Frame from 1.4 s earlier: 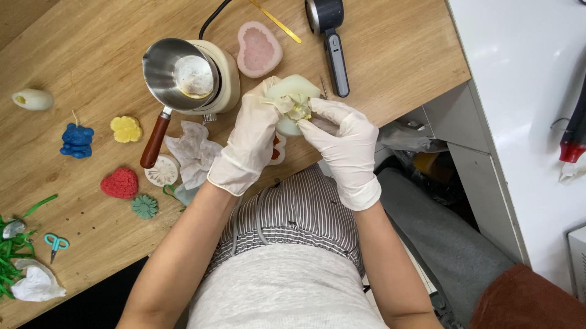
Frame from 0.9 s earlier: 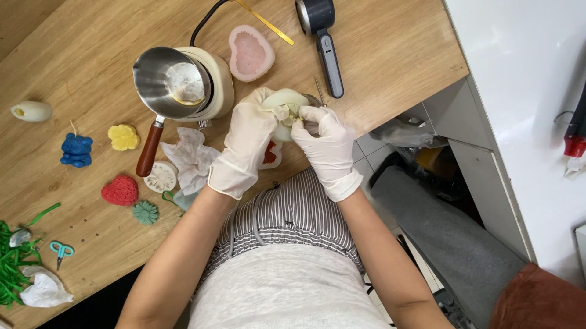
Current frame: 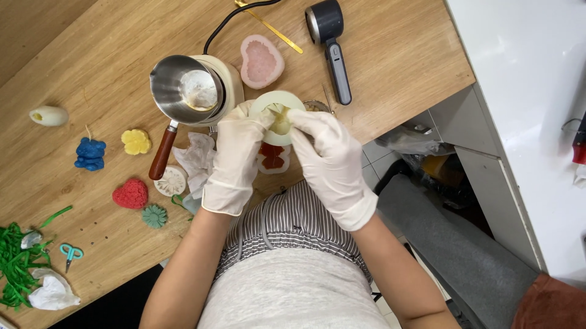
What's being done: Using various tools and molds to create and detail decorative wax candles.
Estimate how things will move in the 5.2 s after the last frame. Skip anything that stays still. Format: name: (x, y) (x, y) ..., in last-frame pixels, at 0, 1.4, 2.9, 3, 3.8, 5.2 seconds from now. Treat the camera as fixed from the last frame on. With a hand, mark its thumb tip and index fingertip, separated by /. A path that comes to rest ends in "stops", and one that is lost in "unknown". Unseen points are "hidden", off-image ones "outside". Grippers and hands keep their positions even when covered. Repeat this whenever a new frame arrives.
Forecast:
round pale green silicone flower mold: (277, 117) (287, 123) (280, 100) (284, 97) (276, 91) (293, 83)
left hand: (272, 111)/(274, 107) (282, 118)/(278, 111) (280, 112)/(288, 96) (287, 112)/(290, 100) (271, 102)/(276, 98) (293, 96)/(296, 86)
right hand: (290, 131)/(293, 117) (321, 125)/(325, 114) (291, 120)/(302, 98) (293, 117)/(305, 97) (284, 109)/(295, 97) (306, 99)/(305, 97)

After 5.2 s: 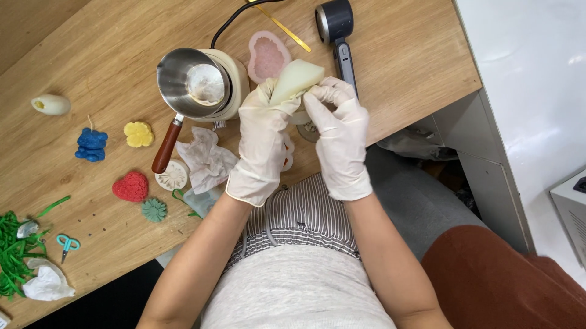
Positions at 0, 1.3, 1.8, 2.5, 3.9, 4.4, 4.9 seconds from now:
round pale green silicone flower mold: (297, 82) (296, 90) (299, 92) (301, 100) (145, 219) (147, 201) (149, 187)
crumpled white tissue: (206, 160) (206, 160) (206, 160) (206, 160) (206, 160) (206, 160) (212, 129)
left hand: (296, 95)/(299, 86) (283, 92)/(288, 94) (279, 99)/(291, 91) (282, 116)/(292, 101) (107, 238)/(95, 236) (98, 198)/(62, 190) (155, 216)/(152, 204)
right hand: (308, 99)/(307, 96) (303, 108)/(306, 101) (309, 107)/(313, 101) (308, 112)/(309, 102) (302, 115)/(316, 108) (224, 185)/(231, 153) (214, 143)/(205, 134)

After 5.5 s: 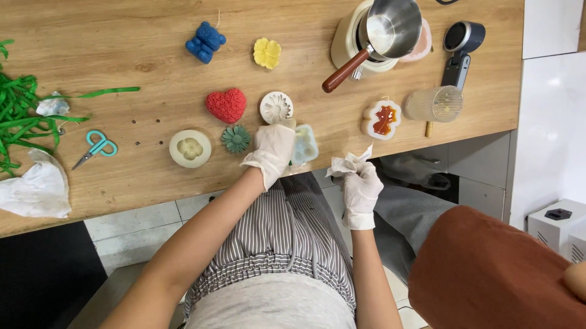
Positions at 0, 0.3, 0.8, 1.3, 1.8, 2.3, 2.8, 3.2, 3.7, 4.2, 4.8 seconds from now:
crumpled white tissue: (350, 163) (345, 139) (329, 135) (319, 136) (335, 122) (315, 126) (320, 121) (325, 121) stops
pale blue rectangular silicone mold: (304, 144) (308, 139) (290, 138) (294, 147) (288, 147) (226, 148) (35, 35) (97, 34) (94, 42) stops
short looped green ribbon: (269, 153) (269, 153) (269, 153) (269, 153) (269, 153) (269, 158) (264, 131) stops
left hand: (292, 129)/(289, 128) (292, 134)/(290, 134) (277, 140)/(270, 142) (284, 145)/(277, 155) (276, 150)/(269, 160) (205, 155)/(211, 159) (25, 42)/(33, 51) (87, 25)/(68, 30) outside outside outside
right hand: (347, 165)/(348, 170) (339, 152)/(340, 147) (331, 137)/(332, 139) (316, 141)/(310, 139) (330, 141)/(340, 124) (280, 156)/(279, 144) (302, 165)/(309, 142) (297, 174)/(301, 153) (307, 191)/(313, 173) (318, 200)/(325, 184) (324, 226)/(357, 203)

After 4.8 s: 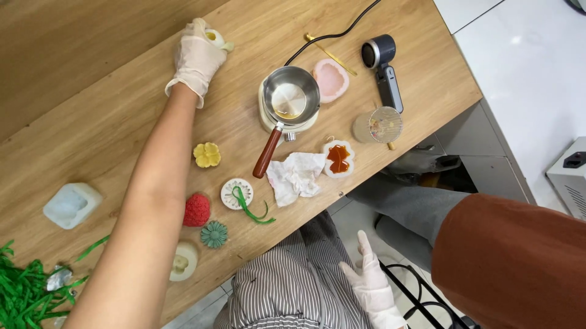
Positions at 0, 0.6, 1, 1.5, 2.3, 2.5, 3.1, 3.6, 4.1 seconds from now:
small egg-shaped white mold: (213, 38) (239, 27) stops
pink heart-shaped silicone mold: (331, 80) (331, 80) (331, 80) (341, 82) (452, 87) (447, 84) (486, 53) stops
cream electric wax heater: (285, 111) (285, 111) (285, 111) (303, 112) (319, 75) (321, 71) (315, 47) outside outside
steel pot with wooden handle: (290, 95) (290, 95) (290, 95) (317, 92) (350, 40) (354, 32) (354, 11) outside outside
left hand: (232, 46)/(209, 31) (220, 46)/(182, 18) (240, 134)/(240, 139) (325, 134)/(269, 101) (349, 74)/(314, 63) (350, 68)/(316, 54) (340, 44)/(326, 33) outside outside/(396, 0)
right hand: (343, 265)/(366, 232) (337, 251)/(366, 214) (361, 149)/(367, 128) (346, 71)/(353, 60) (455, 97)/(454, 95) (449, 96)/(451, 93) (342, 65)/(336, 26) outside outside

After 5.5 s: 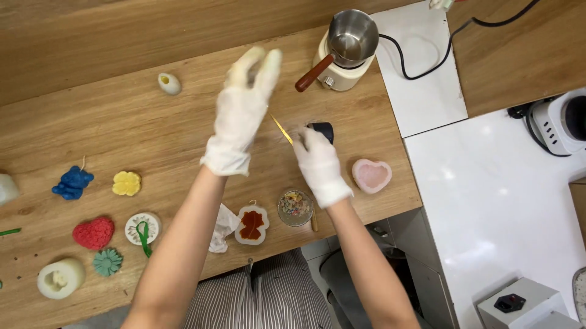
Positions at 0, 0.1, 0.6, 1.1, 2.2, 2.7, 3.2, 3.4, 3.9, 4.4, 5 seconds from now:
crumpled white tissue: (223, 228) (223, 228) (223, 228) (223, 228) (223, 228) (223, 228) (223, 228) (223, 228) (223, 228) (177, 226) (246, 213)
long gold spoon: (282, 130) (277, 118) hidden hidden (365, 52) stops
white bear mold with amber wax: (251, 225) (251, 225) (251, 225) (251, 225) (259, 218) (251, 197) (212, 93) (209, 79) (220, 71) stops
yellow flower candle: (126, 184) (126, 184) (126, 184) (126, 184) (126, 184) (126, 184) (126, 184) (126, 184) (126, 184) (147, 181) (227, 131)
left hand: (277, 72)/(260, 56) (228, 111)/(225, 103) (165, 278)/(170, 266) (256, 262)/(249, 195) (172, 260)/(155, 235) (153, 263)/(137, 240) (117, 311)/(91, 299) (118, 326)/(92, 315) (103, 281)/(80, 265) (167, 188)/(137, 148) (234, 139)/(218, 111)
right hand: (296, 143)/(301, 136) (283, 135)/(289, 130) (292, 120)/(293, 117) (350, 86)/(358, 75) (258, 228)/(248, 204) (250, 196)/(242, 183) (217, 102)/(200, 86) (212, 86)/(199, 72) (193, 170)/(167, 140) (243, 216)/(245, 204) (282, 214)/(276, 202)

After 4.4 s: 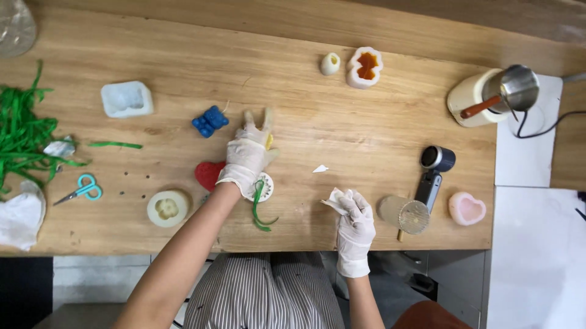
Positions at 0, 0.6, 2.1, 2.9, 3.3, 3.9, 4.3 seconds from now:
crumpled white tissue: (340, 202) (394, 212) outside (272, 289) (316, 228) (328, 211) (331, 236)
yellow flower candle: (267, 141) (368, 126) (311, 220) (281, 244) (205, 239) (201, 236) (186, 244)
left hand: (277, 154)/(269, 107) (372, 136)/(370, 105) (318, 252)/(308, 203) (289, 262)/(273, 214) (214, 261)/(211, 218) (168, 238)/(194, 214) (197, 254)/(200, 221)
right hand: (343, 207)/(346, 196) (384, 219)/(383, 207) (307, 220)/(315, 180) (289, 239)/(286, 222) (331, 219)/(334, 206) (336, 202)/(335, 193) (357, 210)/(354, 197)

